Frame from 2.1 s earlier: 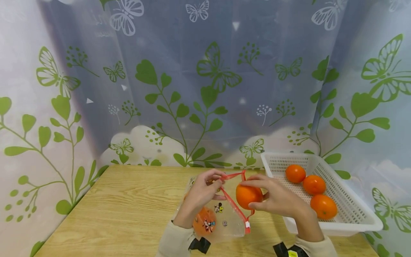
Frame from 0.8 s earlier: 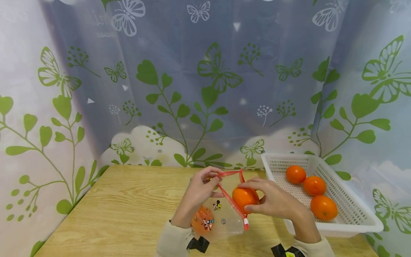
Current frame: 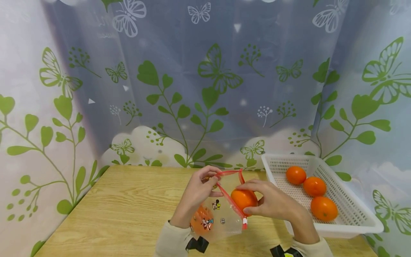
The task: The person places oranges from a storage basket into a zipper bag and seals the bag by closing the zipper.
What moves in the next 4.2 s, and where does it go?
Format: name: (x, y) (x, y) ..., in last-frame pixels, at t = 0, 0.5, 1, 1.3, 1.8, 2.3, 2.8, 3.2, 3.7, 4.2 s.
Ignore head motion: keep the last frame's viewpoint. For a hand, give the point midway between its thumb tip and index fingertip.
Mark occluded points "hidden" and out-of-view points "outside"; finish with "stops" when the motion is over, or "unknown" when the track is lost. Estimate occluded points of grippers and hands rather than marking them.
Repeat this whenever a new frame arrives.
clear zipper bag with red zipper and cartoon print: (218, 208) (217, 206) (213, 202) (209, 200) (212, 201) (219, 211) (222, 212) stops
orange: (243, 201) (222, 214) (219, 214) (216, 210) (215, 212) (217, 222) stops
left hand: (221, 173) (218, 171) (211, 166) (203, 162) (210, 166) (227, 179) (232, 182) stops
right hand: (237, 196) (239, 194) (242, 193) (244, 191) (248, 189) (253, 187) (257, 185) (260, 184) (265, 182) (269, 181)

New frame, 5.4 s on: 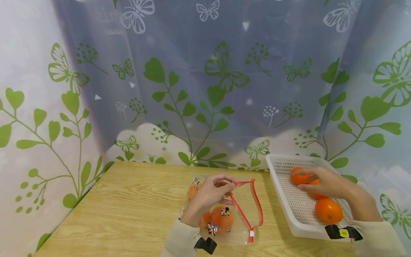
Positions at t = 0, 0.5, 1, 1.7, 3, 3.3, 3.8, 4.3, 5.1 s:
clear zipper bag with red zipper and cartoon print: (225, 213) (224, 213) (225, 211) (222, 204) (224, 208) stops
orange: (329, 211) (329, 211) (329, 211) (329, 211) (323, 207) (320, 206) (316, 204) (312, 200) (300, 190)
left hand: (236, 181) (235, 182) (234, 179) (228, 171) (232, 175) stops
right hand: (291, 180) (298, 184) (302, 186) (308, 192) (308, 195) (304, 194) (303, 195) (299, 192) (290, 183)

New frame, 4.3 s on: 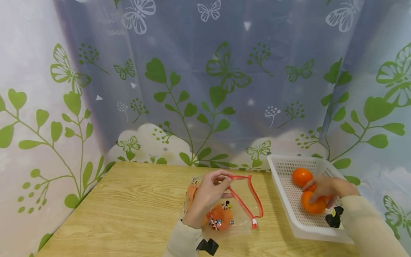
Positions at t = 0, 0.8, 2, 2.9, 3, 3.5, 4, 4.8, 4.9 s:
orange: (314, 201) (302, 191) (291, 192) (282, 193) (281, 193) (276, 193) (274, 194) (267, 195) (267, 195)
right hand: (301, 193) (291, 184) (283, 184) (275, 186) (273, 186) (268, 187) (266, 188) (259, 190) (259, 190)

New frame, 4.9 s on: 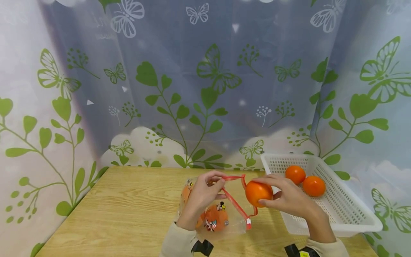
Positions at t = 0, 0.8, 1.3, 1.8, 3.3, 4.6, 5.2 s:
orange: (259, 193) (247, 194) (244, 194) (242, 194) (235, 208) stops
right hand: (252, 188) (241, 190) (240, 191) (238, 190) (247, 187) (255, 182) (260, 177)

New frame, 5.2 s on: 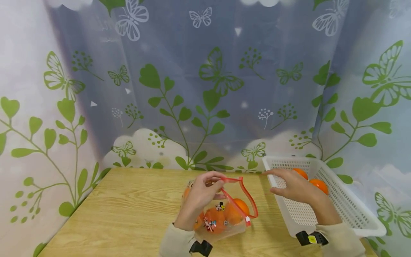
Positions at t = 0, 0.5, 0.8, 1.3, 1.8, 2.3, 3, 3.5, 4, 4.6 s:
orange: (318, 188) (318, 188) (318, 188) (318, 188) (318, 188) (317, 190) (320, 199) (314, 189) (306, 188) (297, 189)
right hand: (262, 179) (273, 176) (277, 175) (292, 177) (299, 180) (302, 182) (305, 193) (298, 182) (291, 181) (282, 183)

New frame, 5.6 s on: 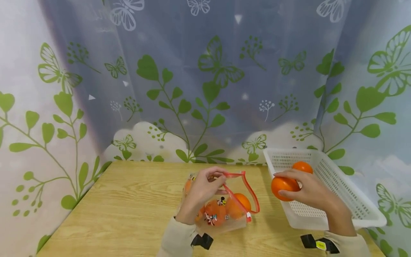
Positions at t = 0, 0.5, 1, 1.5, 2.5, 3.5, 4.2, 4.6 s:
orange: (285, 188) (280, 188) (277, 189) (276, 188) (267, 188) (257, 191) (246, 192) (243, 192)
right hand: (272, 182) (268, 183) (266, 183) (264, 184) (257, 183) (249, 186) (242, 187) (239, 187)

